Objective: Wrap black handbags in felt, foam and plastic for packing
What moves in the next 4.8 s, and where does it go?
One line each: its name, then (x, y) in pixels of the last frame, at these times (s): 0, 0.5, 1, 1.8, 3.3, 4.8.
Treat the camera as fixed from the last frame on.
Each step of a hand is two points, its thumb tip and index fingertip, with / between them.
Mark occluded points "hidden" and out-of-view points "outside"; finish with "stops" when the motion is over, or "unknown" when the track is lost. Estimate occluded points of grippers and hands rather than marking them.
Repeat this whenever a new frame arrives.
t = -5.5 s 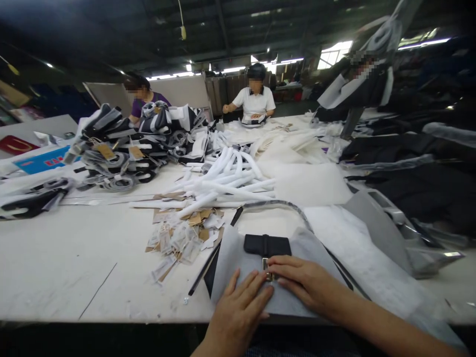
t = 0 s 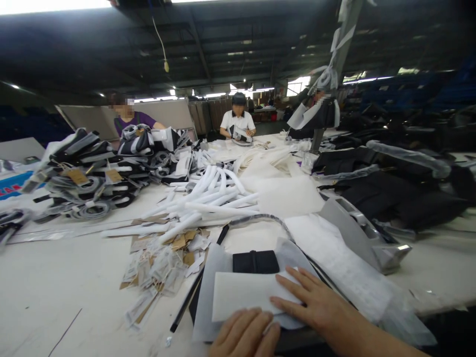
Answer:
black handbag in gray felt: (255, 288) (258, 284) (258, 284) (261, 288) (258, 287) (244, 248)
white foam tube: (222, 209) (219, 210) (236, 195) (277, 331) hidden (242, 244)
left hand: (279, 353)/(275, 321) (265, 307)/(269, 297) (273, 303)/(273, 296) (271, 341)/(272, 287) (267, 315)/(289, 294) (227, 272)/(219, 246)
right hand: (293, 317)/(271, 302) (247, 215)/(240, 207) (262, 207)/(256, 195) (310, 332)/(291, 321) (350, 334)/(344, 308) (324, 266)/(315, 267)

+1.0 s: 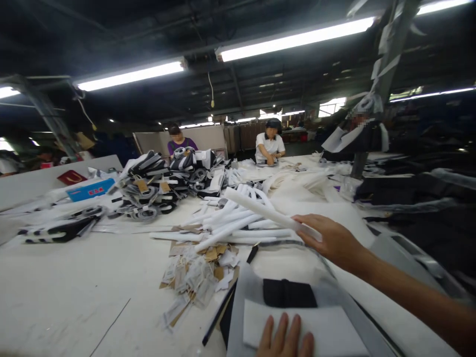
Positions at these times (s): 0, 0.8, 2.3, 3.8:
black handbag in gray felt: (292, 317) (298, 321) (294, 321) (278, 270)
white rectangular foam pad: (301, 331) (296, 321) (294, 327) hidden
white foam tube: (271, 214) outside hidden (276, 267)
left hand: (311, 346)/(311, 337) outside/(311, 324) outside/(332, 339) (260, 292)/(255, 263)
right hand: (298, 230)/(291, 217) outside outside (379, 318)/(366, 316)

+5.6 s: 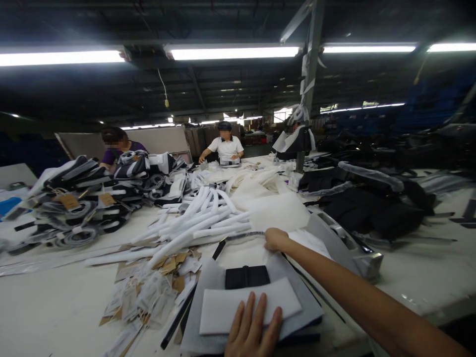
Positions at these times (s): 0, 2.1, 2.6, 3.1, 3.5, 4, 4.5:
translucent plastic strip: hidden (266, 332) (256, 269) (237, 265) (231, 261) (270, 233) (291, 322)
left hand: (273, 325)/(281, 309) (272, 334)/(276, 306) (272, 333)/(278, 305) (269, 328)/(278, 306) (270, 325)/(279, 305) (267, 328)/(277, 306) (263, 328)/(275, 305)

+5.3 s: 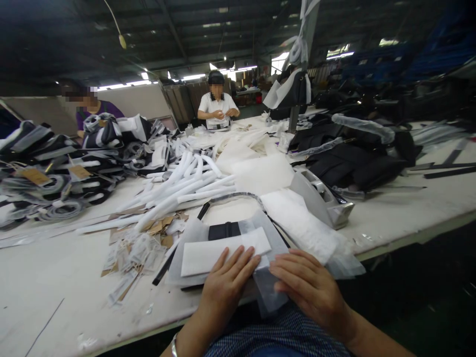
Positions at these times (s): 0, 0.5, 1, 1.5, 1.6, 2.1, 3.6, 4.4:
translucent plastic strip: (268, 283) (265, 279) (265, 275) (268, 281) (268, 282) (263, 289) (263, 284) (260, 245)
left hand: (246, 273)/(259, 258) (254, 275)/(256, 251) (248, 267)/(258, 255) (247, 265)/(258, 253) (246, 265)/(258, 253) (250, 263)/(259, 251) (252, 262)/(262, 251) (247, 267)/(257, 257)
right hand: (281, 286)/(272, 274) (266, 265)/(255, 257) (285, 302)/(266, 300) (284, 315)/(270, 308) (286, 320)/(270, 311) (275, 331)/(263, 322) (276, 308)/(258, 303) (256, 242)/(261, 240)

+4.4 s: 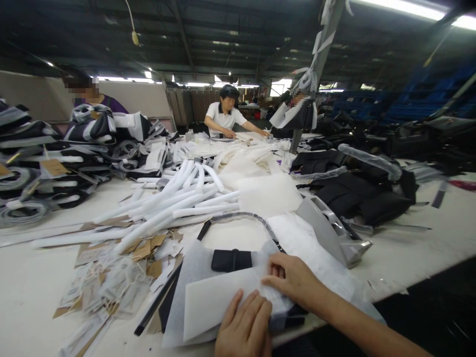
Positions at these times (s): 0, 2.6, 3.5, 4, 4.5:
left hand: (259, 319)/(272, 305) (274, 323)/(272, 297) (270, 304)/(273, 296) (268, 305)/(273, 294) (279, 320)/(272, 293)
right hand: (266, 280)/(272, 278) (345, 287)/(342, 283) (260, 270)/(260, 253) (254, 247)/(253, 245) (251, 256)/(254, 252)

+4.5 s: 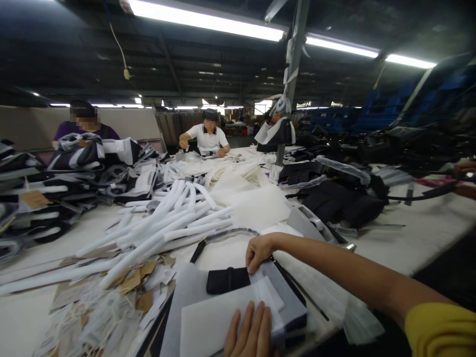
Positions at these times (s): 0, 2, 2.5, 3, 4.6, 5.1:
black handbag in gray felt: (231, 308) hidden hidden (211, 295) (245, 310) (246, 309)
white rectangular foam pad: (231, 315) hidden hidden (204, 277) (250, 316) (250, 317)
translucent plastic strip: (268, 300) hidden hidden (232, 257) (293, 311) (295, 313)
translucent plastic strip: hidden hidden hidden (270, 332) hidden (209, 263)
right hand: (247, 272)/(249, 269) outside (274, 309)/(262, 288) (257, 308)/(253, 284) unknown

